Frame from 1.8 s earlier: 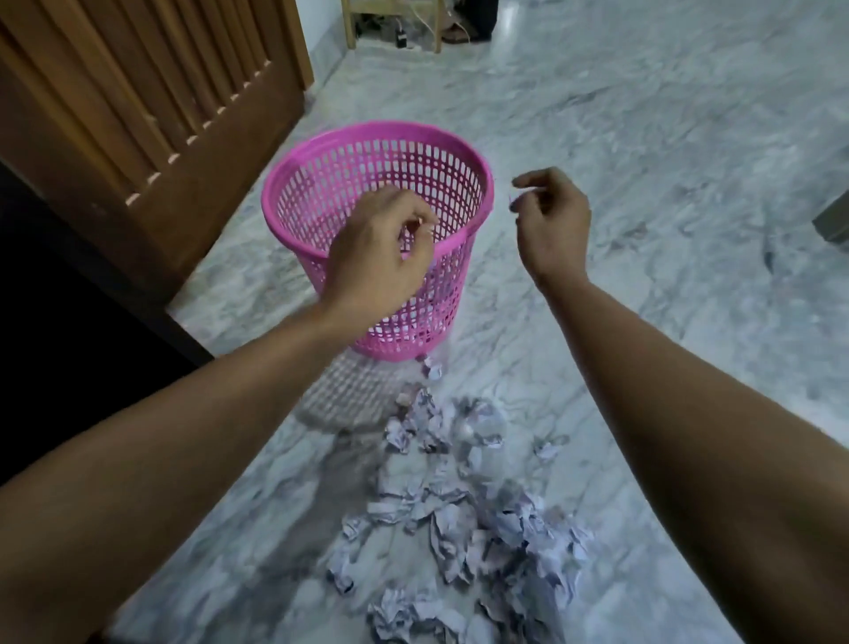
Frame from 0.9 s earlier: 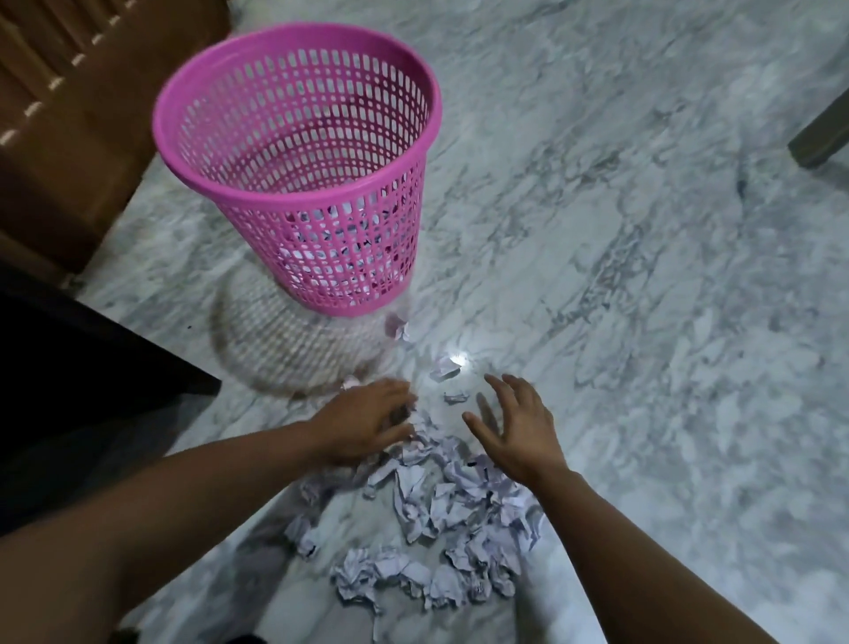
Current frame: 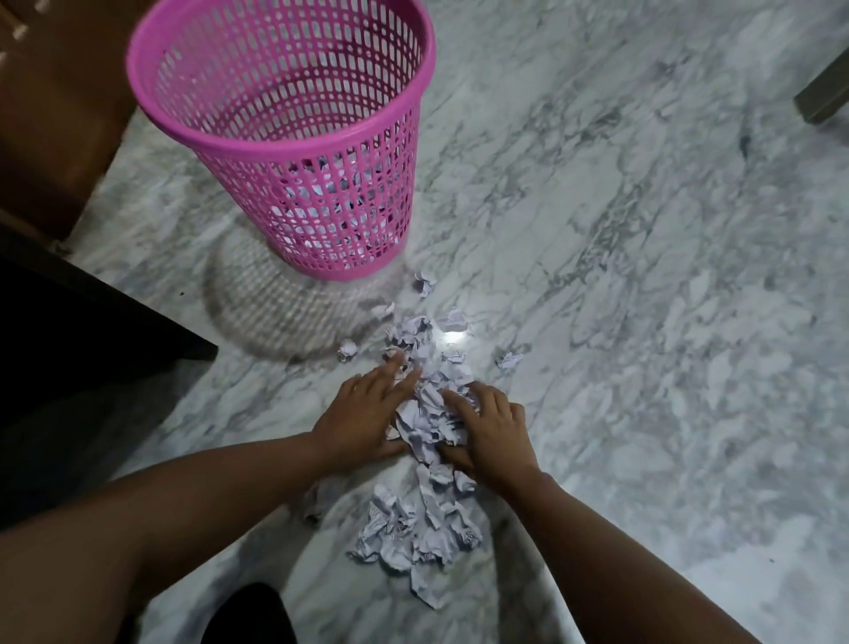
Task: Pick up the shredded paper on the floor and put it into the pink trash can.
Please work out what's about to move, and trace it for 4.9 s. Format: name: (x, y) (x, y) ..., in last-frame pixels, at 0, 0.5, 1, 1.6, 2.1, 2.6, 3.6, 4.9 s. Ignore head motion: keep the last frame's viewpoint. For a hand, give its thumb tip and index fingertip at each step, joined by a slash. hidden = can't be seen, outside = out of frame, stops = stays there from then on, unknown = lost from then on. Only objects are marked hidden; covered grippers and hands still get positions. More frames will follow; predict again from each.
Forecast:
bunch of crumpled white paper scraps: (427, 418) (438, 419) (444, 360) outside (322, 141) (322, 141) hidden hidden
small bunch of white paper scraps: (418, 339) (418, 339) (418, 339) (418, 339) (418, 339) (418, 327) (429, 371) (423, 374)
left hand: (418, 448)/(417, 367) (406, 423)/(409, 414) (408, 371)/(411, 373) outside (372, 173)/(387, 178) (395, 326)/(417, 301) (407, 386)/(416, 376) (406, 388)/(416, 366)
right hand: (436, 449)/(448, 394) (454, 433)/(463, 407) (469, 368)/(479, 361) outside (502, 130)/(481, 113) (427, 305)/(417, 283) (441, 398)/(443, 382) (438, 365)/(446, 363)

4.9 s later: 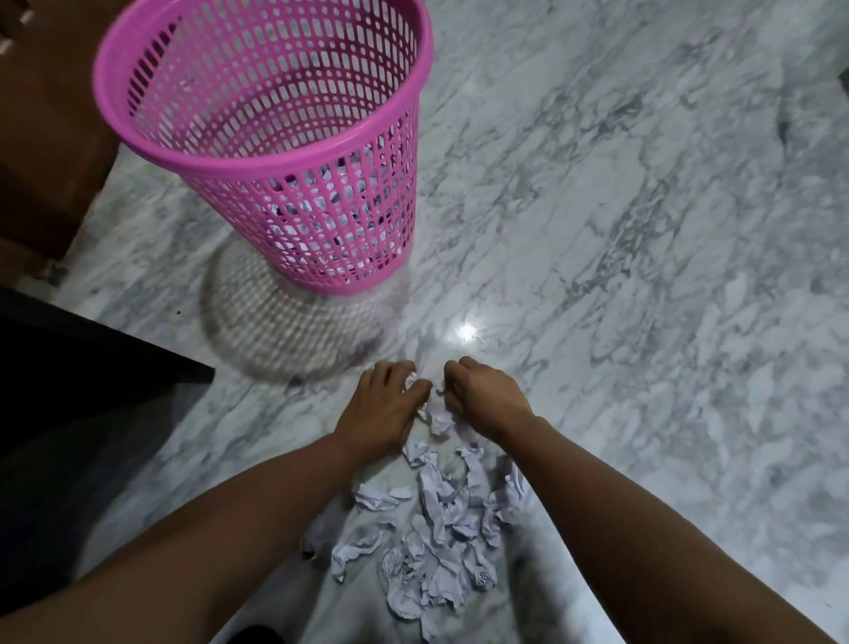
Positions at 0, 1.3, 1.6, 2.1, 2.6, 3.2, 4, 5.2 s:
pile of crumpled white paper scraps: (438, 538) (438, 538) (438, 538) (434, 507) (448, 480) (382, 269) (316, 164) (316, 164)
white paper scrap: hidden hidden hidden hidden (390, 424) (390, 424) (390, 424) (413, 426)
white paper scrap: hidden hidden hidden hidden hidden hidden (510, 423) (478, 573)
left hand: (412, 412)/(422, 387) (195, 11)/outside (354, 388)/(327, 357) (448, 557)/(401, 480) (415, 504)/(413, 472) (335, 287)/(299, 233) (281, 15)/outside (424, 423)/(412, 439)
right hand: (446, 387)/(455, 384) outside (460, 372)/(470, 339) (443, 530)/(450, 452) (458, 483)/(475, 470) (436, 259)/(473, 285) outside (469, 597)/(470, 544)

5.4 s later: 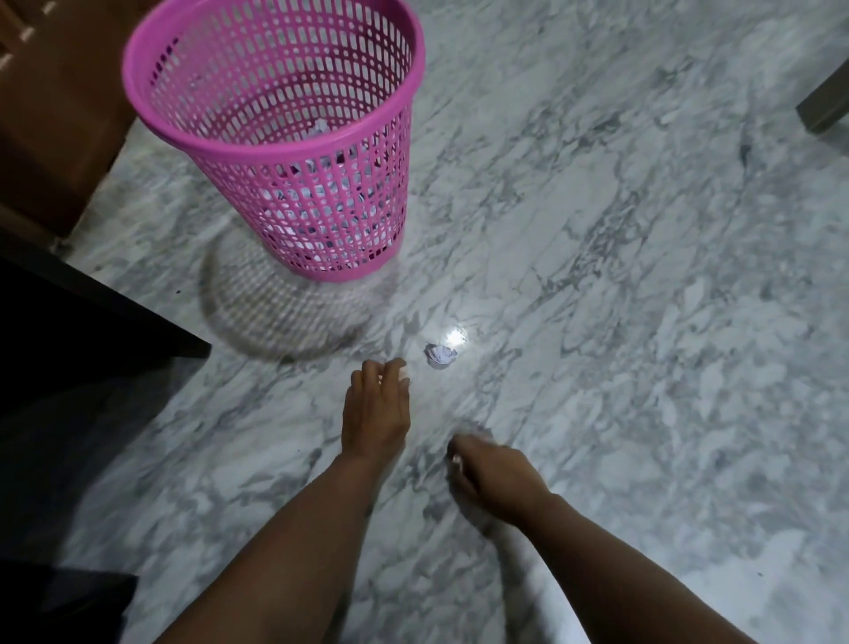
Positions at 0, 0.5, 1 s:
small crumpled paper ball: (440, 355) (430, 366) (464, 277)
white paper scrap: (402, 374) (417, 331) (436, 275)
left hand: (401, 382)/(399, 371) (400, 391)/(400, 387) (437, 269)/(427, 318)
right hand: (452, 460)/(451, 452) (435, 370)/(444, 358) (451, 282)/(453, 267)

